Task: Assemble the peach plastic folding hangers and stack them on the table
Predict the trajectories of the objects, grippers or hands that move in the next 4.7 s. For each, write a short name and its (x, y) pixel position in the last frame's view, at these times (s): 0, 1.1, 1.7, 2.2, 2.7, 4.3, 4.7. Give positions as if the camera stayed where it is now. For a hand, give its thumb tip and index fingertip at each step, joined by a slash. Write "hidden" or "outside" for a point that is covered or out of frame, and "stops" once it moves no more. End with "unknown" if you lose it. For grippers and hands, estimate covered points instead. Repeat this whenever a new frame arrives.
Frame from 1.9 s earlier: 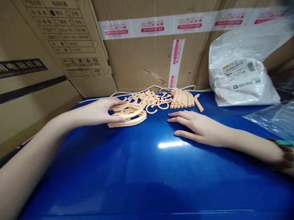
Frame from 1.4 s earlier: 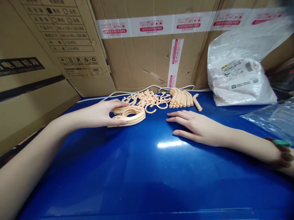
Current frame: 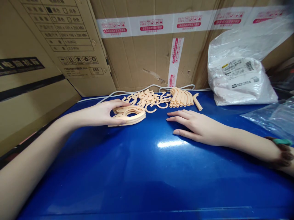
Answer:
left hand: (130, 122)/(129, 104) (113, 123)/(119, 102) (114, 123)/(116, 101) unknown
right hand: (175, 133)/(167, 122) (174, 133)/(167, 122) (175, 133)/(167, 122) (174, 133)/(167, 122) (174, 133)/(167, 122) (184, 112)/(184, 105) (185, 108)/(187, 105)

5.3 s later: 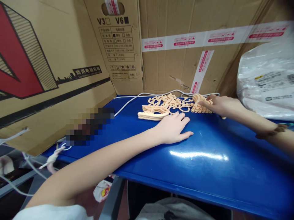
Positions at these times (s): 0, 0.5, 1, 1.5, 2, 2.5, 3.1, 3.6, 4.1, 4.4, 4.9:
curved peach hanger arm: (223, 116) (223, 116) (223, 116) (223, 116) (222, 111) (232, 115) (213, 148) (211, 138) (212, 138) (205, 143) (204, 133)
curved peach hanger arm: (202, 99) (204, 99) (210, 99) (226, 103) (229, 106) (244, 122) (234, 151) (221, 135) (218, 135) (206, 141) (203, 131)
left hand: (194, 135)/(189, 122) (196, 138)/(195, 123) (196, 138)/(195, 123) (196, 137)/(195, 123) (195, 137)/(194, 123) (196, 137)/(194, 123) (193, 134)/(195, 134) (189, 129)/(188, 124) (190, 130)/(188, 124) (191, 131)/(191, 123) (188, 130)/(185, 126)
right hand: (198, 101)/(208, 101) (198, 102)/(204, 99) (205, 98)/(210, 98) (213, 100)/(220, 99) (216, 105)/(219, 102) (224, 114)/(229, 115) (206, 141)/(215, 142) (200, 125)/(198, 122) (194, 124)/(194, 127) (192, 122)/(193, 125) (192, 130)/(192, 124)

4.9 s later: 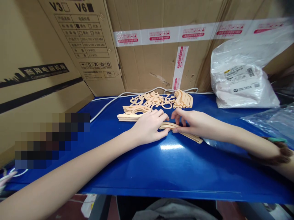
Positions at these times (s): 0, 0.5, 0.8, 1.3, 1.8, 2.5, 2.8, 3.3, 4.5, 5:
curved peach hanger arm: (180, 131) (182, 134) (182, 134) (182, 133) (183, 134) (186, 134) (186, 133) (186, 133) (185, 134) (194, 126)
peach hanger hook: hidden (167, 100) (166, 100) (165, 96) (174, 105) (180, 114) (175, 115) (166, 108) (188, 105) (188, 103)
left hand: (168, 128)/(166, 124) (170, 135)/(168, 131) (171, 135)/(169, 131) (172, 135)/(170, 130) (171, 135)/(172, 129) (174, 133)/(170, 133) (180, 130)/(170, 129) (170, 117)/(167, 121) (176, 136)/(168, 132) (177, 121)/(171, 122)
right hand: (172, 128)/(173, 121) (167, 101)/(167, 97) (166, 102)/(166, 102) (167, 99)/(167, 101) (175, 110)/(175, 111) (184, 111)/(179, 110) (185, 110)/(177, 110) (180, 119)/(173, 114) (185, 114)/(187, 115) (186, 112)/(189, 105)

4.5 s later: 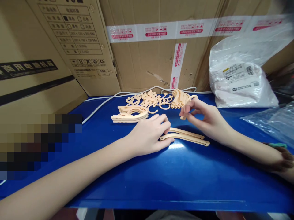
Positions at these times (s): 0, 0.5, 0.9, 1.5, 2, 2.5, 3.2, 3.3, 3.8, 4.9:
curved peach hanger arm: (185, 137) (195, 129) (158, 129) (148, 126) (151, 125) (154, 124) (158, 125) (158, 125) (156, 126) (153, 124)
peach hanger hook: (187, 106) (188, 103) (187, 104) (182, 109) (182, 111) (183, 109) (182, 112) (183, 112) stops
left hand: (174, 139)/(165, 135) (176, 123)/(169, 124) (166, 103)/(167, 114) (167, 132)/(156, 131) (165, 123)/(160, 127) (169, 124)/(162, 132) (172, 128)/(167, 132) (172, 129)/(165, 132) (172, 131)/(164, 131) (166, 130)/(164, 130)
right hand: (184, 115)/(186, 116) (185, 113)/(188, 105) (183, 114)/(186, 104) (179, 114)/(179, 114) (178, 116)/(176, 106) (179, 113)/(177, 104) (181, 118)/(175, 105) (181, 119)/(176, 104) (180, 119)/(175, 104) (179, 121)/(174, 104)

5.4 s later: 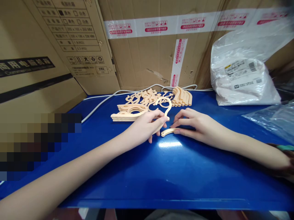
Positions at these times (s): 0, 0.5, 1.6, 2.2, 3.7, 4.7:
curved peach hanger arm: (148, 130) (150, 134) (151, 137) (150, 139) (157, 138) (149, 133)
curved peach hanger arm: (182, 131) (185, 129) (190, 129) (190, 131) (190, 132) (179, 111)
peach hanger hook: (167, 108) (165, 107) (171, 114) (171, 112) (173, 116) (173, 115)
left hand: (169, 119)/(168, 125) (168, 118)/(170, 120) (172, 123)/(174, 126) (172, 124)/(173, 126) (173, 127)/(176, 137) (171, 132)/(163, 133)
right hand: (176, 132)/(171, 129) (180, 123)/(180, 129) (177, 132)/(184, 134) (177, 131)/(184, 135) (174, 132)/(184, 139) (179, 124)/(178, 119)

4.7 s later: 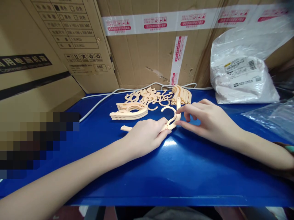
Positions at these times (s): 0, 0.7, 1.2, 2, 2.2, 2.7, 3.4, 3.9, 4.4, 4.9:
curved peach hanger arm: (148, 131) (165, 133) (173, 132) (175, 128) (175, 128) (180, 128) (181, 131) (182, 130) (183, 129) (183, 124)
curved peach hanger arm: (179, 109) (178, 102) (177, 104) (176, 113) (176, 113) (175, 114) (180, 112) (186, 106) (187, 106) (189, 103)
peach hanger hook: (172, 114) (175, 109) (178, 112) (178, 117) (178, 117) (178, 118) (179, 116) (183, 114) (183, 113) (186, 110)
small peach plastic clip: hidden hidden hidden hidden hidden hidden hidden (139, 94) (139, 73) (177, 108)
left hand: (170, 130)/(163, 132) (173, 137)/(169, 131) (171, 134)/(169, 131) (165, 128)/(168, 127) (165, 129)/(168, 128) (161, 109)/(161, 106) (142, 101)/(137, 100) (141, 100)/(134, 100) (138, 81)/(137, 86) (174, 114)/(157, 129)
right hand: (178, 122)/(178, 117) (179, 116)/(180, 117) (187, 115)/(182, 115) (187, 114)/(182, 114) (187, 114)/(182, 115) (180, 119)/(176, 120) (173, 134)/(172, 133) (174, 134)/(171, 130) (174, 132)/(171, 129) (176, 126)/(175, 123)

